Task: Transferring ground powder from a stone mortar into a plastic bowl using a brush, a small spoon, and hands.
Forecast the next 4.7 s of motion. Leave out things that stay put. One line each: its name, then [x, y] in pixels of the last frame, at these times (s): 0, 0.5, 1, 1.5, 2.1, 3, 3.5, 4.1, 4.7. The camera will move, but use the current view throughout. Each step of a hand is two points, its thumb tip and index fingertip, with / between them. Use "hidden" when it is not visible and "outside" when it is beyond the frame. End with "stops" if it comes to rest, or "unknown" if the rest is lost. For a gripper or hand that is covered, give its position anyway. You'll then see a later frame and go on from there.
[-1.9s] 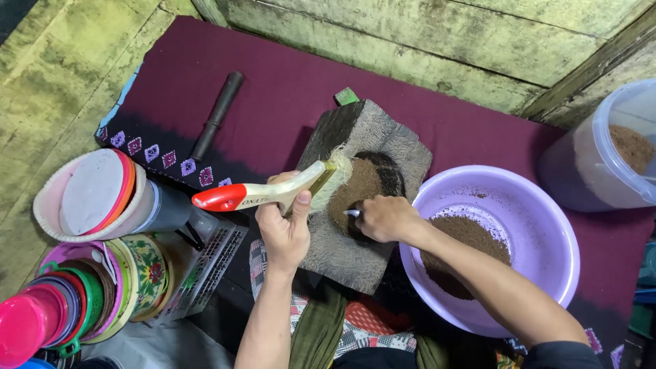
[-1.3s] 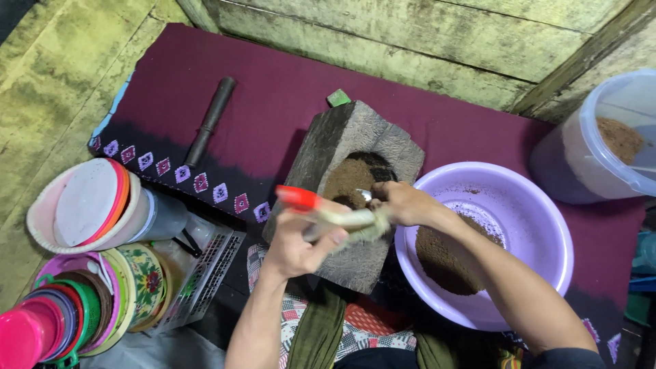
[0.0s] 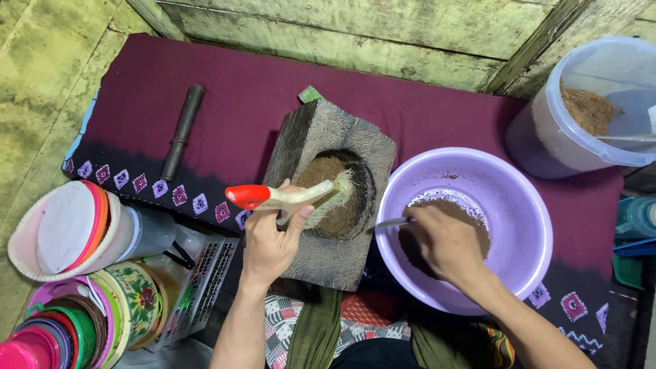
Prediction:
wooden paintbrush with red tip: [295, 199] [295, 193] [353, 239] [372, 213] [375, 208] [281, 166] [281, 165] [290, 165] [298, 165]
small metal spoon: [406, 220] [372, 218] [414, 195] [426, 190] [426, 189] [406, 214] [415, 220] [407, 220] [415, 223]
left hand: [312, 205]/[306, 195] [304, 204]/[300, 196] [349, 245]/[354, 229] [368, 229]/[364, 217] [373, 218]/[366, 200] [306, 174]/[278, 154] [308, 173]/[280, 151] [313, 174]/[289, 152] [319, 175]/[299, 153]
right hand: [415, 226]/[405, 214] [381, 216]/[374, 217] [416, 199]/[414, 194] [426, 194]/[424, 191] [426, 193]/[424, 191] [416, 209]/[415, 215] [424, 219]/[422, 221] [418, 221]/[423, 225] [425, 227]/[426, 225]

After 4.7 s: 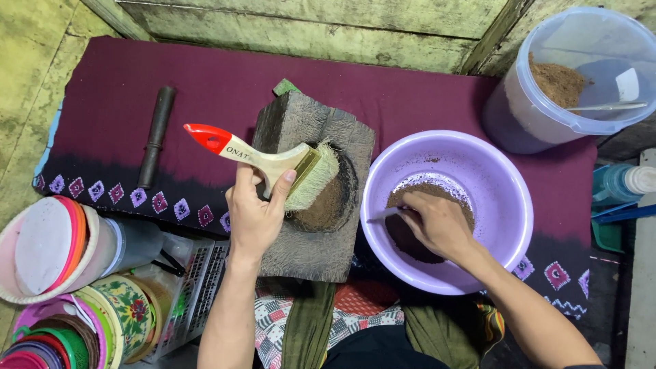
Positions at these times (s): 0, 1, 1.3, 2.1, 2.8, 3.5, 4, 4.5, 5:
wooden paintbrush with red tip: [269, 163] [275, 168] [286, 170] [313, 197] [314, 201] [176, 209] [222, 177] [224, 181] [224, 183]
small metal spoon: [396, 211] [400, 245] [387, 235] [408, 229] [370, 212] [321, 171] [311, 190] [302, 182] [305, 176]
left hand: [290, 171]/[268, 151] [298, 179]/[274, 157] [303, 184]/[279, 159] [315, 209]/[306, 200] [313, 215]/[312, 200] [204, 194]/[179, 187] [236, 184]/[226, 172] [243, 182]/[227, 173] [241, 183]/[226, 172]
right hand: [405, 214]/[406, 213] [412, 240]/[408, 246] [398, 231]/[395, 237] [402, 234]/[389, 224] [330, 222]/[342, 194] [323, 180]/[320, 171] [323, 193]/[313, 194] [314, 184]/[307, 184] [314, 176]/[311, 171]

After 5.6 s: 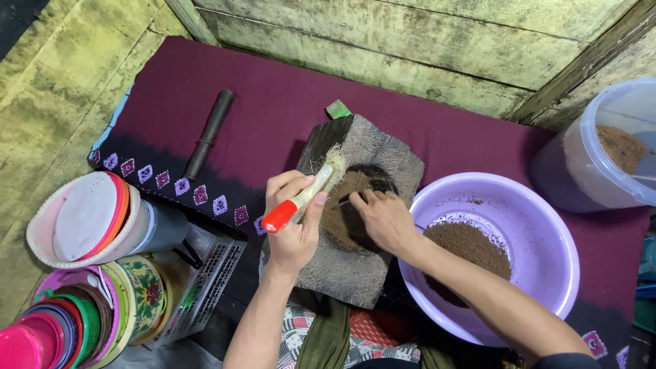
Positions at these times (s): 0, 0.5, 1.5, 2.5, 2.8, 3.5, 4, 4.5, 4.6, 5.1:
wooden paintbrush with red tip: [309, 191] [309, 192] [294, 194] [294, 197] [291, 198] [284, 256] [290, 234] [277, 232] [275, 231] [271, 229]
small metal spoon: [357, 201] [364, 200] [375, 211] [376, 207] [373, 232] [382, 221] [360, 208] [358, 228] [357, 216] [356, 224]
left hand: [324, 193]/[314, 181] [324, 193]/[315, 181] [322, 189]/[310, 180] [320, 195]/[307, 182] [321, 197]/[306, 180] [328, 238]/[309, 220] [332, 225]/[317, 213] [318, 227]/[309, 211] [317, 225]/[307, 209] [313, 223]/[299, 208]
right hand: [368, 204]/[360, 204] [380, 202]/[370, 191] [388, 212]/[382, 203] [385, 211]/[382, 207] [383, 236]/[378, 236] [395, 221]/[393, 223] [373, 208]/[365, 208] [372, 227]/[364, 217] [374, 222]/[362, 201] [372, 221]/[362, 209]

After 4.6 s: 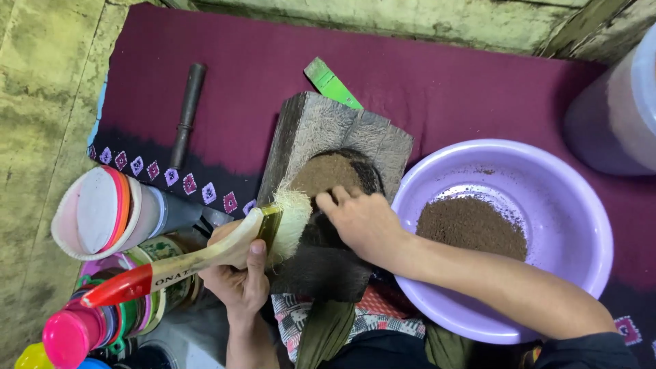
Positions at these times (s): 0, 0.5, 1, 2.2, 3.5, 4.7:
wooden paintbrush with red tip: [210, 256] [205, 254] [217, 244] [217, 242] [223, 235] [273, 245]
small metal spoon: [326, 208] [328, 216] [331, 210] [335, 211] [345, 212] [471, 256]
left hand: [260, 240]/[249, 223] [254, 239]/[242, 221] [266, 232]/[257, 220] [260, 234]/[251, 217] [263, 229]/[247, 215] [289, 260]/[283, 251]
right hand: [346, 213]/[330, 192] [344, 212]/[333, 198] [347, 213]/[333, 195] [347, 216]/[348, 205] [362, 208]/[357, 194] [462, 266]/[470, 254]

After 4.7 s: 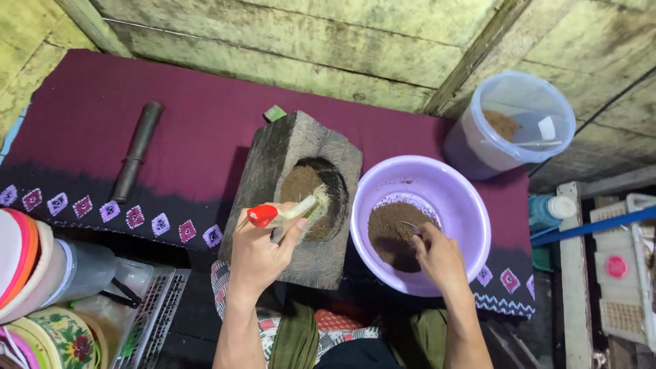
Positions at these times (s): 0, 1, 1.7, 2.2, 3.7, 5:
wooden paintbrush with red tip: [290, 210] [264, 218] [254, 212] [256, 208] [248, 205] [249, 203]
small metal spoon: [417, 232] [382, 213] [327, 179] stops
left hand: [305, 220]/[299, 215] [291, 209]/[278, 195] [284, 201]/[277, 196] [286, 200]/[274, 195] [277, 201]/[267, 194] [276, 202]/[268, 195]
right hand: [414, 240]/[416, 232] [376, 219]/[381, 208] [322, 179]/[323, 176] [318, 184]/[319, 181] [323, 182]/[326, 183] [317, 181]/[322, 182]

